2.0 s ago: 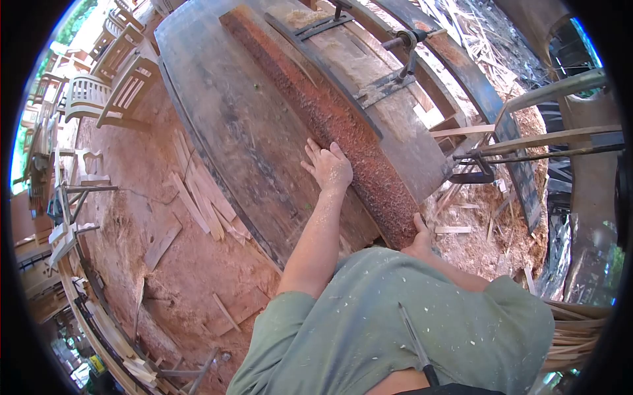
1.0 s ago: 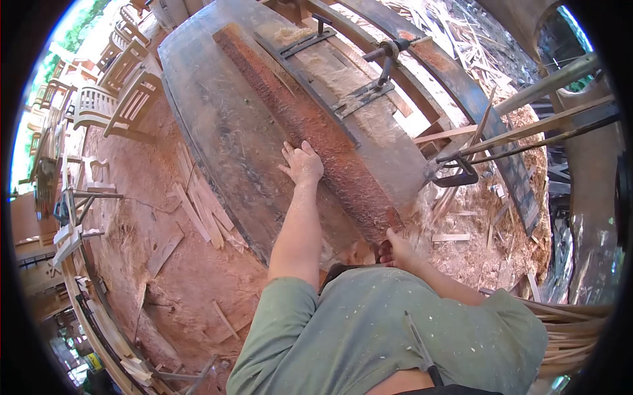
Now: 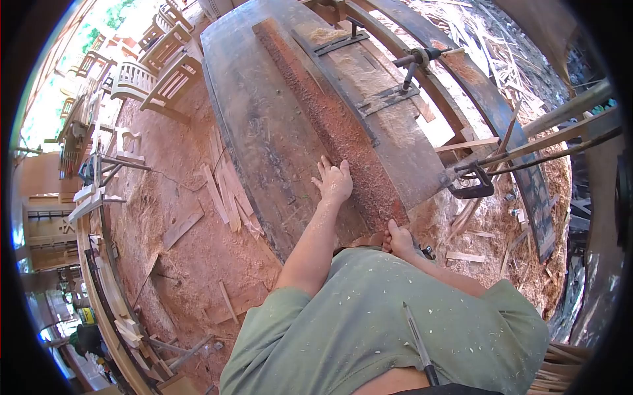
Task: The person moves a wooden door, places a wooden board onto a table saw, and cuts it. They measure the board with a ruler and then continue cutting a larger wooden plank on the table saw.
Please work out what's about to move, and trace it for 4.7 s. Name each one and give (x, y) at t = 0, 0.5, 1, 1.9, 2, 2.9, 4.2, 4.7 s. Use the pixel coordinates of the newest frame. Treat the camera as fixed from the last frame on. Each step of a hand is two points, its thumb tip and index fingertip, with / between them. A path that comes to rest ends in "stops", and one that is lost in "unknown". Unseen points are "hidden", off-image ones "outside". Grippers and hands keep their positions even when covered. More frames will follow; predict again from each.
reddish bark-covered wooden plank: (334, 118) (328, 115) (325, 110) (325, 103) (323, 106) (310, 91) stops
left hand: (343, 162)/(333, 169) (340, 155)/(329, 164) (335, 147)/(327, 159) (328, 135)/(318, 147) (328, 134)/(318, 145) (319, 121)/(312, 132) (346, 171)/(340, 176) (345, 165)/(338, 171)
right hand: (391, 219)/(387, 233) (388, 211)/(383, 225) (384, 204)/(380, 218) (376, 192)/(376, 205) (375, 191)/(376, 203) (366, 175)/(366, 187) (360, 159)/(357, 172) (358, 155)/(350, 168)

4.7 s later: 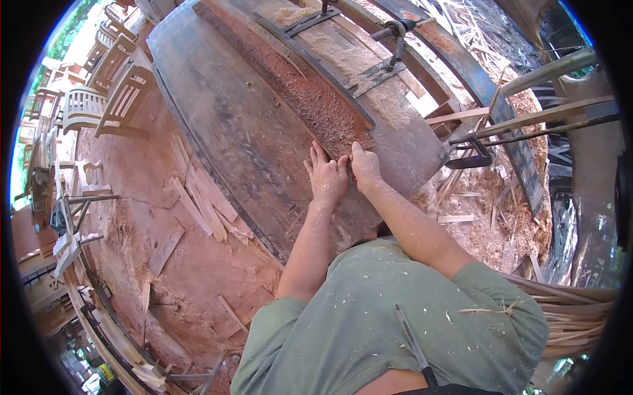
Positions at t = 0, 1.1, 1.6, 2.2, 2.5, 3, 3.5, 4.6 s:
reddish bark-covered wooden plank: (287, 75) (283, 75) (274, 67) (266, 56) (265, 56) (267, 57) (262, 58) (251, 47)
left hand: (344, 157)/(334, 163) (339, 153)/(330, 159) (328, 140)/(323, 147) (319, 131)/(312, 137) (318, 130)/(310, 138) (319, 129)/(311, 137) (313, 121)/(304, 128) unknown
right hand: (356, 144)/(347, 158) (345, 144)/(335, 160) (335, 130)/(324, 144) (321, 124)/(314, 136) (323, 122)/(311, 135) (325, 128)/(312, 126) (317, 120)/(299, 119) (304, 104)/(289, 101)

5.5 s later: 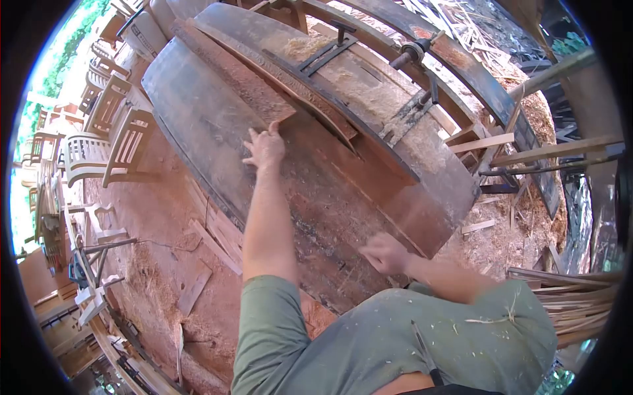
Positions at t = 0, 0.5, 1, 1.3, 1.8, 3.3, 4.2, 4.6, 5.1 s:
reddish bark-covered wooden plank: (232, 71) (206, 65) (220, 111) (277, 179) (277, 165) stops
pale sawn wooden strip: (267, 71) (267, 71) (267, 71) (267, 71) (267, 71) (258, 68) (221, 46) (206, 40) (181, 60)
left hand: (273, 122)/(266, 132) (246, 97)/(230, 106) (283, 193)/(265, 198) (318, 259)/(305, 264) (255, 247)/(265, 248) (257, 246)/(273, 251) (259, 247)/(274, 249) (261, 246)/(273, 247) (258, 246)/(270, 245)
right hand: (363, 253)/(360, 250) (375, 256)/(373, 254) (375, 257)/(374, 256) (374, 257)/(374, 255) (469, 286)/(471, 281) (260, 72)/(268, 58) (248, 62)/(262, 48) (232, 46)/(240, 42) (210, 22)/(211, 36)

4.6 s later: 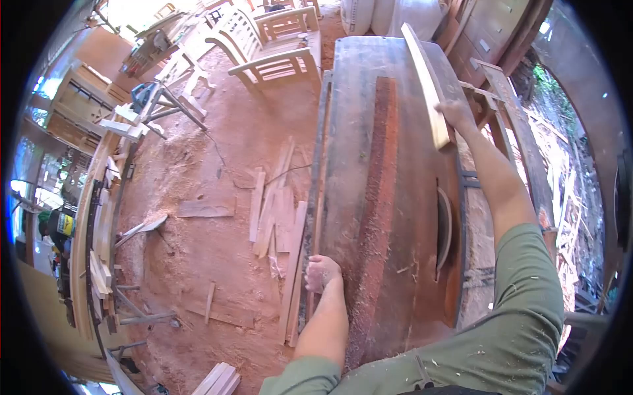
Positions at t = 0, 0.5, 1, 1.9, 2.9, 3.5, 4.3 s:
reddish bark-covered wooden plank: (378, 202) (378, 202) (378, 202) (378, 202) (401, 216) (402, 219) (397, 275)
pale sawn wooden strip: (429, 84) (468, 137) (430, 342) (306, 381) (259, 328) (265, 328) (274, 364)
left hand: (311, 259)/(316, 267) (311, 258)/(317, 265) (285, 286)/(299, 285) outside (273, 368)/(269, 360) (273, 360)/(265, 357) outside/(290, 394)
right hand: (438, 107)/(443, 110) (494, 128)/(480, 130) (470, 326)/(453, 285) (338, 343)/(316, 341) (340, 358)/(368, 345) (335, 357)/(371, 345) outside

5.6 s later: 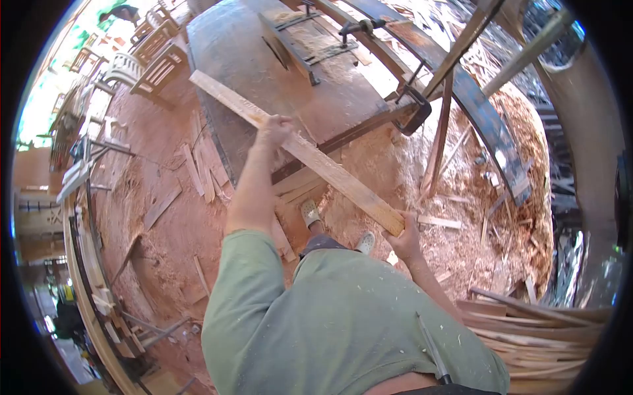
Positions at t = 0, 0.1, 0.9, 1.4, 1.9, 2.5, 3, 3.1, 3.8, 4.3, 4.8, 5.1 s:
reddish bark-covered wooden plank: (302, 150) (298, 146) (301, 147) (339, 186) (346, 174) (346, 163) (341, 153) (348, 160) (330, 135) (342, 141) (331, 128) (325, 121)
left hand: (293, 126)/(292, 120) (287, 128)/(285, 125) (270, 115)/(271, 114) (299, 148)/(282, 154) (339, 163)/(321, 156) (321, 125)/(314, 134) (317, 118)/(310, 128) unknown
right hand: (386, 232)/(398, 213) (385, 233)/(397, 214) (384, 232)/(398, 213) (436, 286)/(451, 270) (445, 318)/(431, 313) (439, 303)/(428, 298) (437, 296)/(426, 290) (437, 295)/(426, 289) (431, 287)/(425, 283) (429, 282)/(419, 276) unknown

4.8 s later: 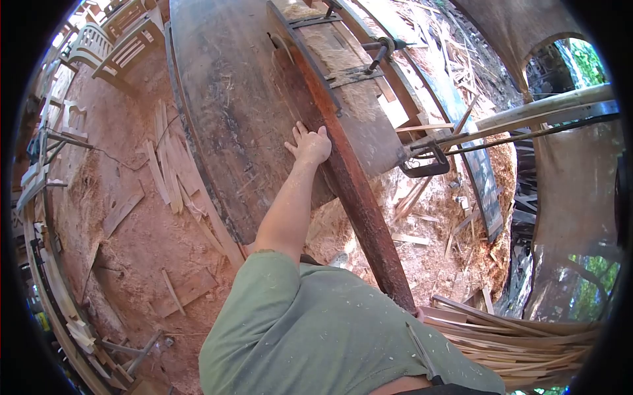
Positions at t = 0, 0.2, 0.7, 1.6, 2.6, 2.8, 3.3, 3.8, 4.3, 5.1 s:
reddish bark-covered wooden plank: (346, 174) (346, 170) (343, 165) (340, 155) (341, 157) (339, 157) (344, 172) (359, 203) (360, 202) (346, 174)

